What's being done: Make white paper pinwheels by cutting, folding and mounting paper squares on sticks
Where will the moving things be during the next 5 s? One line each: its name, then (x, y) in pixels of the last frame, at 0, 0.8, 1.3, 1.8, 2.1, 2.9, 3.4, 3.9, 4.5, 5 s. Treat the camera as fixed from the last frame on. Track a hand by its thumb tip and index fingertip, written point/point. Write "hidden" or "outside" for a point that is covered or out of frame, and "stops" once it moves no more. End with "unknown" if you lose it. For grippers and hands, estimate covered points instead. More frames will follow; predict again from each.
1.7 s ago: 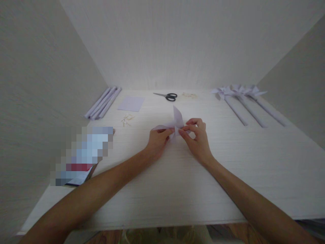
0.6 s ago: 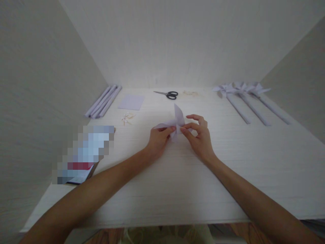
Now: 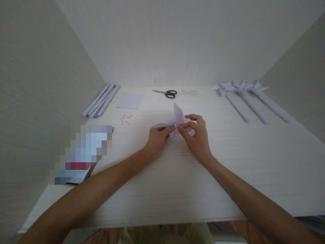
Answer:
white paper pinwheel head: (176, 124) (176, 124) (176, 123) (177, 124) (178, 125) (181, 127) (183, 124) (181, 125) stops
left hand: (177, 127)/(176, 124) (177, 127)/(176, 124) (177, 127)/(176, 124) (177, 127)/(177, 124) (176, 128)/(176, 127) (179, 133)/(178, 132) (167, 123)/(163, 124) (167, 126)/(159, 130) (168, 126)/(160, 130) (169, 122)/(167, 123)
right hand: (179, 126)/(180, 130) (179, 126)/(180, 130) (179, 126)/(180, 131) (180, 126)/(180, 131) (182, 128)/(187, 124) (181, 132)/(191, 122) (185, 126)/(196, 119) (184, 128)/(194, 121) stops

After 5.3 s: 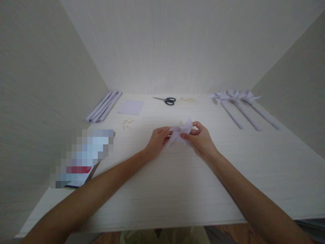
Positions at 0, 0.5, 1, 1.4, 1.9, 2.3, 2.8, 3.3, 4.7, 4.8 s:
white paper pinwheel head: (180, 132) (178, 132) (179, 133) (179, 133) (179, 134) (179, 134) (179, 134) (176, 133) (174, 153) (174, 153)
left hand: (174, 129)/(176, 132) (177, 135)/(177, 136) (178, 136)/(176, 137) (178, 136)/(175, 138) (179, 137)/(178, 137) (178, 137)/(178, 137) (178, 137)/(177, 137) (174, 133)/(173, 133) (170, 151)/(177, 146) (169, 150)/(178, 144)
right hand: (181, 134)/(189, 127) (180, 135)/(189, 128) (180, 135)/(188, 128) (180, 135)/(188, 128) (179, 136)/(188, 128) (179, 137)/(187, 129) (179, 136)/(187, 128) (198, 123)/(199, 125) (134, 119)/(133, 120) (134, 117)/(134, 118)

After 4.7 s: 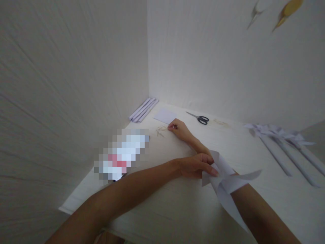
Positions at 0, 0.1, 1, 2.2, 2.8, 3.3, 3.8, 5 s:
white paper pinwheel head: (222, 182) (221, 181) (225, 191) (203, 142) (206, 144) stops
small wooden pin: hidden hidden hidden (217, 146) (211, 149) (209, 149) (207, 152) (206, 151)
left hand: (218, 178)/(225, 174) (218, 177)/(225, 173) (221, 185)/(227, 183) (202, 144)/(200, 147) (205, 147)/(203, 150) (205, 147)/(202, 148) (205, 148)/(203, 149) (205, 148)/(204, 152)
right hand: (169, 128)/(169, 129) (171, 126)/(171, 127) (189, 136)/(189, 137) (223, 148)/(219, 147) (214, 150)/(212, 153) (213, 150)/(211, 155) (211, 152)/(209, 157) (209, 152)/(208, 156)

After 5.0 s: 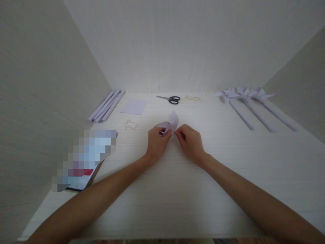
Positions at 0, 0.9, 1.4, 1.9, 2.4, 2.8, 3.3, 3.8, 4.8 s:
left hand: (170, 129)/(172, 133) (171, 129)/(172, 133) (171, 129)/(171, 134) (171, 129)/(170, 137) (171, 129)/(168, 139) (171, 130)/(169, 138) (171, 130)/(170, 137) (170, 129)/(169, 136) (170, 128)/(169, 134)

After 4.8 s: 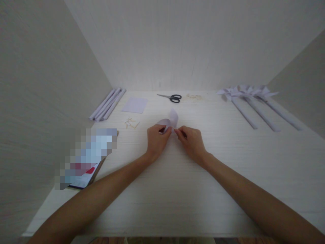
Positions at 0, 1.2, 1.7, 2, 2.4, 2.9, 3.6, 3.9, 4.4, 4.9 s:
right hand: (175, 130)/(177, 137) (176, 131)/(176, 133) (176, 130)/(177, 136) (176, 130)/(177, 135) (177, 131)/(178, 135) (176, 129)/(181, 138) (176, 131)/(181, 137) (176, 130)/(181, 139) (176, 130)/(178, 128) (178, 130)/(178, 132)

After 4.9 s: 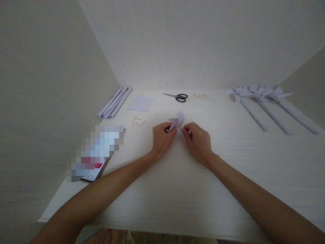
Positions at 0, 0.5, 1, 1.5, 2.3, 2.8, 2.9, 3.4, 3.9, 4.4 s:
left hand: (175, 127)/(174, 134) (176, 128)/(177, 133) (177, 127)/(178, 131) (177, 128)/(179, 132) (177, 128)/(177, 132) (179, 129)/(180, 132) (178, 128)/(179, 132) (178, 128)/(179, 132) (175, 122)/(181, 127) (182, 129)/(185, 133)
right hand: (183, 129)/(183, 132) (183, 129)/(184, 133) (181, 129)/(182, 128) (181, 129)/(183, 134) (181, 129)/(182, 133) (180, 129)/(183, 133) (180, 130)/(182, 130) (182, 129)/(181, 132) (185, 126)/(183, 130) (190, 125)/(188, 129)

